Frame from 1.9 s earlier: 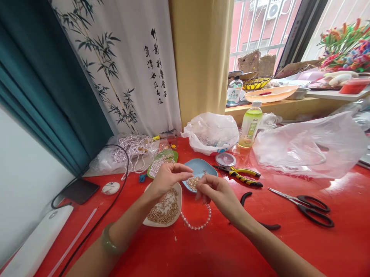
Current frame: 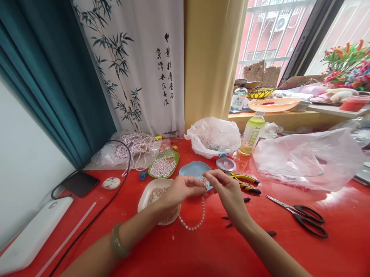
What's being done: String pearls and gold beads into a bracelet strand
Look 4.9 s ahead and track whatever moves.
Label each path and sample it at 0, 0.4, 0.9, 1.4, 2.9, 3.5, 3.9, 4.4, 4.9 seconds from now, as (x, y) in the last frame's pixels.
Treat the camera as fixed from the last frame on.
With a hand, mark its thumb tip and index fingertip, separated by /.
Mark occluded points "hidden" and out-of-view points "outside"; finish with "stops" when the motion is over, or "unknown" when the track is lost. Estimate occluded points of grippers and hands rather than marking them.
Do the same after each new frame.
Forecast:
pearl and gold bead strand: (197, 226) (196, 228) (196, 229) (192, 221) (178, 218) (179, 219) (178, 218) (177, 217) (177, 215)
left hand: (209, 189)/(207, 191) (207, 191)/(206, 195) (206, 193)/(206, 195) (202, 195)/(204, 193) (192, 204)/(194, 206) (192, 205)/(194, 206) (193, 205)/(194, 206) (193, 206)/(195, 207) (192, 199)/(193, 200)
right hand: (208, 174)/(205, 179) (205, 177)/(204, 179) (204, 177)/(202, 182) (209, 174)/(206, 177) (207, 200)/(198, 203) (207, 201)/(197, 205) (206, 202)/(197, 205) (205, 203)/(196, 207) (204, 201)/(195, 204)

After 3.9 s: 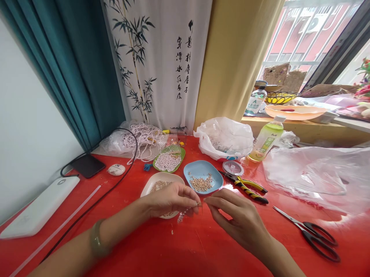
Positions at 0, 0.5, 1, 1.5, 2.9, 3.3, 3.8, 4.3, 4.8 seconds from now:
left hand: (198, 205)/(199, 206) (198, 206)/(200, 207) (198, 199)/(198, 199) (196, 199)/(202, 197) stops
right hand: (213, 205)/(203, 206) (212, 205)/(201, 207) (210, 202)/(201, 204) (210, 201)/(201, 202) stops

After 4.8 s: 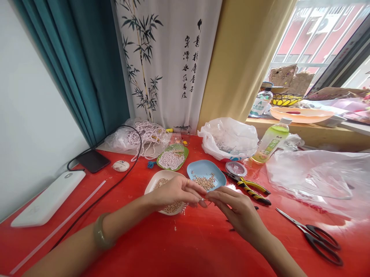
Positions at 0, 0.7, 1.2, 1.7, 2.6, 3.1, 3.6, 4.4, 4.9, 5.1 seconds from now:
left hand: (200, 201)/(208, 195) (201, 199)/(207, 192) (202, 199)/(208, 194) (202, 199)/(208, 193) (202, 195)/(200, 194) (198, 195)/(199, 195) (199, 192)/(200, 190) (201, 192)/(200, 191) (196, 191)/(200, 191) (197, 192)/(200, 194)
right hand: (215, 197)/(205, 201) (214, 197)/(205, 200) (214, 198)/(205, 198) (215, 199)/(205, 199) (211, 198)/(204, 199) (210, 198)/(204, 198) (212, 197)/(205, 194) (210, 193)/(206, 199) stops

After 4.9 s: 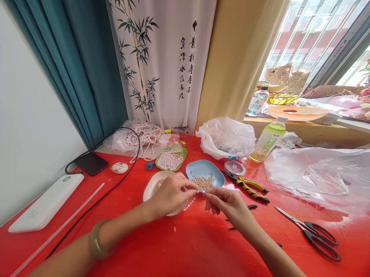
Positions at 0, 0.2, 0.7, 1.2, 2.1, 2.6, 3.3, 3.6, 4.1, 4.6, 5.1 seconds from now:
pearl and gold bead strand: (188, 205) (187, 207) (190, 211) (190, 207) (197, 210) (197, 212) (194, 216) (193, 218) (199, 212) (198, 207) (197, 211)
left hand: (195, 190)/(199, 191) (195, 192)/(199, 193) (197, 195)/(198, 198) (191, 191)/(193, 195) (201, 195)/(202, 197) (202, 197)/(203, 199) (196, 200)/(198, 202) (193, 199)/(194, 200) (193, 200)/(196, 202) (200, 199)/(200, 198) (198, 194)/(203, 196)
right hand: (205, 193)/(207, 206) (205, 193)/(207, 206) (205, 193)/(206, 203) (211, 189)/(207, 188) (215, 190)/(209, 189) (213, 191)/(210, 194) (213, 193)/(209, 196) (213, 195)/(206, 194) (217, 192)/(212, 193) (214, 190)/(211, 193) (213, 194)/(204, 187)

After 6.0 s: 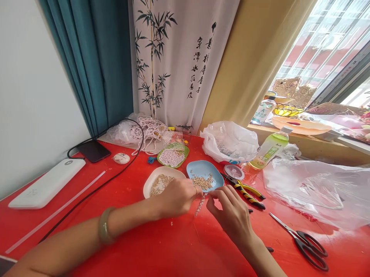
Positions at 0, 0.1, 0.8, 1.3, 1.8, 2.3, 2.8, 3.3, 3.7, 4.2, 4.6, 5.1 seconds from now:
pearl and gold bead strand: (199, 208) (199, 208) (197, 206) (198, 211) (198, 210) (203, 209) (204, 211) (205, 211) (204, 211) (201, 210) (205, 214) (204, 204)
left hand: (196, 196)/(199, 199) (196, 195)/(200, 198) (199, 193)/(201, 197) (197, 193)/(200, 199) (197, 193)/(199, 200) (192, 191)/(195, 198) (203, 193)/(205, 198) (200, 195)/(204, 198) (199, 195)/(202, 197) (197, 192)/(200, 196) (194, 194)/(198, 199) (208, 194)/(210, 202)
right hand: (213, 194)/(210, 199) (214, 194)/(210, 198) (214, 193)/(209, 195) (213, 194)/(208, 190) (212, 195)/(206, 194) (217, 189)/(213, 191) (212, 191)/(208, 192) (211, 192)/(207, 193) (211, 193)/(207, 189) (212, 193)/(206, 195) (213, 193)/(210, 198) (214, 190)/(211, 195)

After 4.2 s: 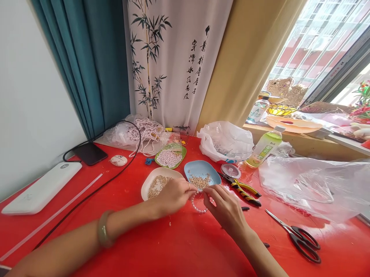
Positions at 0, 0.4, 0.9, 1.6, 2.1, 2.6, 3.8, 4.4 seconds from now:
pearl and gold bead strand: (199, 209) (203, 213) (201, 203) (192, 207) (191, 207) (190, 206) stops
left hand: (194, 192)/(198, 196) (192, 194)/(196, 199) (204, 193)/(207, 201) (201, 186)/(199, 186) (199, 187)/(197, 187) (198, 186)/(196, 187) (203, 191)/(203, 190) (201, 191)/(201, 192)
right hand: (209, 192)/(203, 195) (210, 192)/(207, 197) (211, 189)/(208, 194) (203, 192)/(196, 193) (201, 196)/(193, 198) (198, 200)/(189, 199) (208, 188)/(205, 191) (209, 189)/(206, 194)

